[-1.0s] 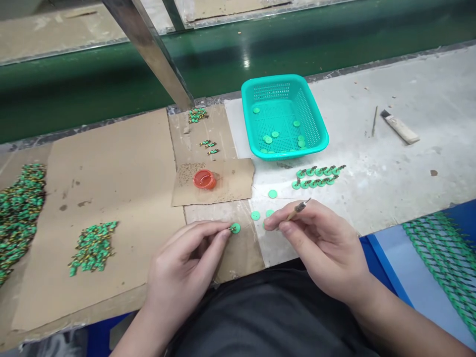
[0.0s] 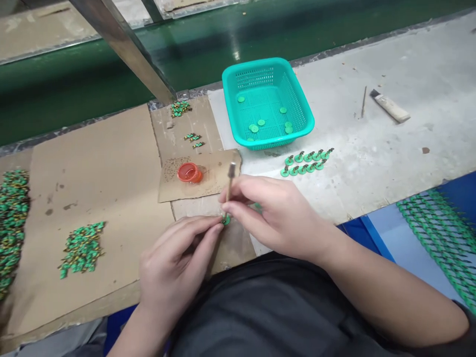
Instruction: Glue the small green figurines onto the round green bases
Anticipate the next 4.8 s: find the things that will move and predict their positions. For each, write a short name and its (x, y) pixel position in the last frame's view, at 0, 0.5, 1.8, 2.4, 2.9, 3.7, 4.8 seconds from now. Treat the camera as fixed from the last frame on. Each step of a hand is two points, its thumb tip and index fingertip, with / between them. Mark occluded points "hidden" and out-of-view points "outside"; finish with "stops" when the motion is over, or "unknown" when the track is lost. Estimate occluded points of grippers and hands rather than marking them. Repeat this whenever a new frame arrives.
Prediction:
wooden glue applicator stick: (229, 188) (226, 182) (226, 195) (230, 205) (254, 196) (274, 217) (337, 236)
small green figurine: (225, 221) (224, 220) (224, 220) (224, 221) (224, 221) (198, 261) (298, 183)
round green base: (227, 220) (227, 219) (226, 220) (226, 220) (227, 220) (210, 269) (296, 187)
left hand: (216, 230)/(222, 226) (216, 230)/(222, 225) (216, 228)/(223, 225) (217, 228)/(224, 225) (218, 227)/(223, 225) (186, 256)/(189, 262) (297, 181)/(298, 186)
right hand: (227, 206)/(231, 216) (231, 201)/(224, 214) (233, 207)/(221, 219) (231, 217)/(219, 225) (245, 209)/(233, 217) (261, 230)/(251, 234) (329, 242)/(317, 245)

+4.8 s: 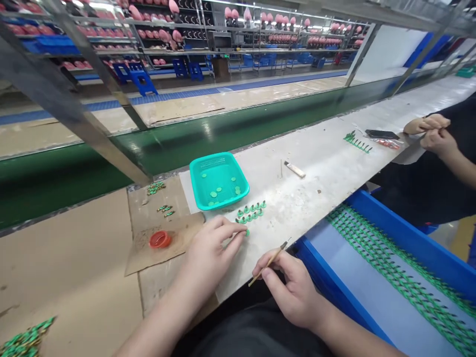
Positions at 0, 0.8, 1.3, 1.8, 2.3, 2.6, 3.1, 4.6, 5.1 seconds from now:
wooden glue applicator stick: (268, 264) (273, 263) (248, 277) (256, 284) (206, 299) (207, 297) (194, 254) (160, 228) (163, 228)
round green base: (208, 262) (208, 262) (208, 262) (188, 280) (183, 283) (183, 280) (186, 280) hidden hidden
left hand: (241, 231)/(246, 234) (240, 282)/(243, 288) (211, 288)/(214, 298) (180, 282)/(196, 276) (177, 307)/(188, 290) (176, 310)/(189, 289) (178, 312)/(189, 289) unknown
right hand: (263, 269)/(257, 275) (264, 274)/(260, 280) (231, 274)/(238, 284) (235, 266)/(230, 277) (202, 289)/(182, 301) (203, 288)/(182, 302) (177, 254)/(176, 260) (157, 243)/(149, 252) (159, 243)/(151, 251)

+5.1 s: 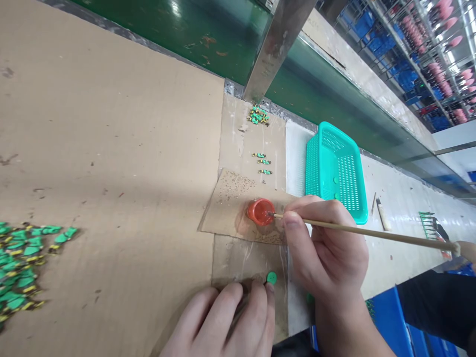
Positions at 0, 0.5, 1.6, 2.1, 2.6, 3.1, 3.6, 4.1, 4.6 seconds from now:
wooden glue applicator stick: (361, 232) (402, 289) (349, 356) (350, 356) outside (413, 246) (344, 218) (338, 216) (450, 317)
round green base: hidden hidden (274, 275) (273, 274) (277, 285) (278, 288) (273, 285) (273, 284) (271, 281)
right hand: (283, 218)/(289, 233) (319, 250)/(325, 270) (300, 306)/(303, 332) (302, 307)/(305, 331) (355, 311)/(364, 327) (345, 238)/(351, 258) (295, 214)/(297, 229) (291, 213)/(293, 230) (332, 263)/(349, 281)

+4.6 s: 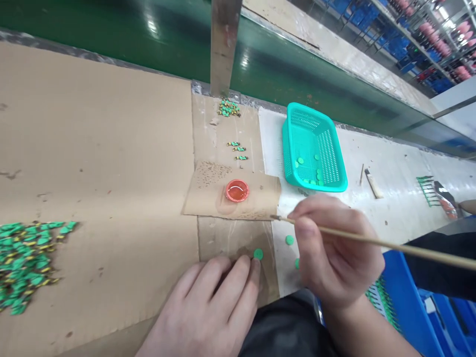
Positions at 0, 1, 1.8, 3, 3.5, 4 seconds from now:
wooden glue applicator stick: (376, 242) (335, 310) (319, 284) (316, 308) (357, 326) (350, 345)
round green base: (258, 255) (259, 255) (261, 254) (256, 266) stops
small green figurine: hidden hidden hidden hidden (112, 324) (281, 340)
left hand: (243, 291)/(253, 276) (241, 302)/(254, 279) (249, 287)/(256, 271) unknown
right hand: (294, 224)/(297, 231) (288, 270)/(283, 280) (288, 261)/(278, 266) (298, 304)/(284, 303) (313, 292)/(310, 307) (296, 342)/outside

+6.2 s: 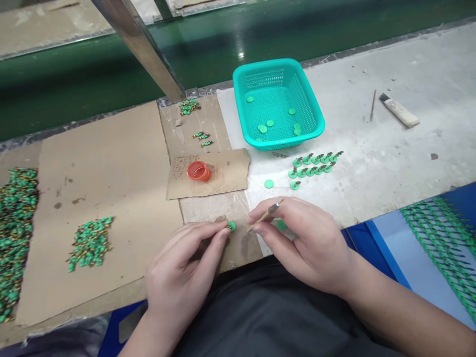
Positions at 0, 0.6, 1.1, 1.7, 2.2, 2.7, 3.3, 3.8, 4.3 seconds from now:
wooden glue applicator stick: (265, 216) (231, 200) (231, 197) (210, 199) (237, 195) (238, 215) (257, 202) (275, 237) (279, 254)
round green base: (231, 226) (231, 228) (231, 228) (232, 227) (232, 226) (232, 226) (231, 227) (218, 261) (227, 237)
small green figurine: (228, 227) (229, 229) (229, 229) (229, 228) (229, 227) (229, 227) (229, 228) (210, 252) (220, 234)
left hand: (223, 234)/(227, 232) (223, 237)/(230, 234) (223, 237)/(230, 234) (221, 237)/(227, 234) (224, 235)/(230, 232) (223, 235)/(230, 233) (222, 235)/(228, 232) (208, 249)/(209, 251) (224, 238)/(221, 234)
right hand: (258, 225)/(246, 226) (231, 212)/(236, 221) (231, 213)/(227, 221) (225, 214)/(227, 229) (231, 215)/(229, 222) (235, 228)/(224, 235) (245, 216)/(246, 225) (257, 246)/(251, 257) (266, 268)/(266, 269)

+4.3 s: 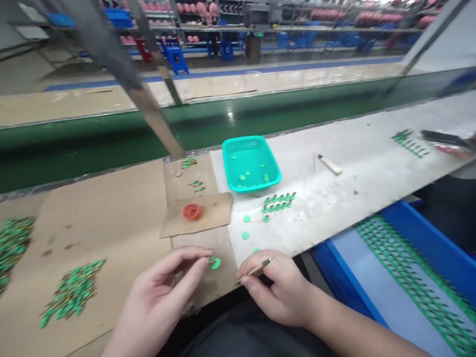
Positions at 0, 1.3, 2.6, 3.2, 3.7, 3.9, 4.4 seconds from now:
wooden glue applicator stick: (254, 271) (290, 259) (202, 206) (200, 205) (195, 248) (193, 277) (191, 279)
round green base: (216, 264) (275, 220) stops
small green figurine: (211, 260) (276, 218) stops
round green base: (256, 250) (225, 265) (204, 266) (207, 267) (209, 266) stops
left hand: (214, 259)/(212, 260) (217, 263)/(227, 261) (180, 288)/(198, 279) (183, 290)/(200, 277) (186, 297)/(203, 280) (183, 300)/(202, 282) (186, 309)/(200, 286)
right hand: (244, 283)/(244, 284) (284, 265)/(279, 268) (185, 213)/(188, 220) (185, 210)/(188, 219) unknown

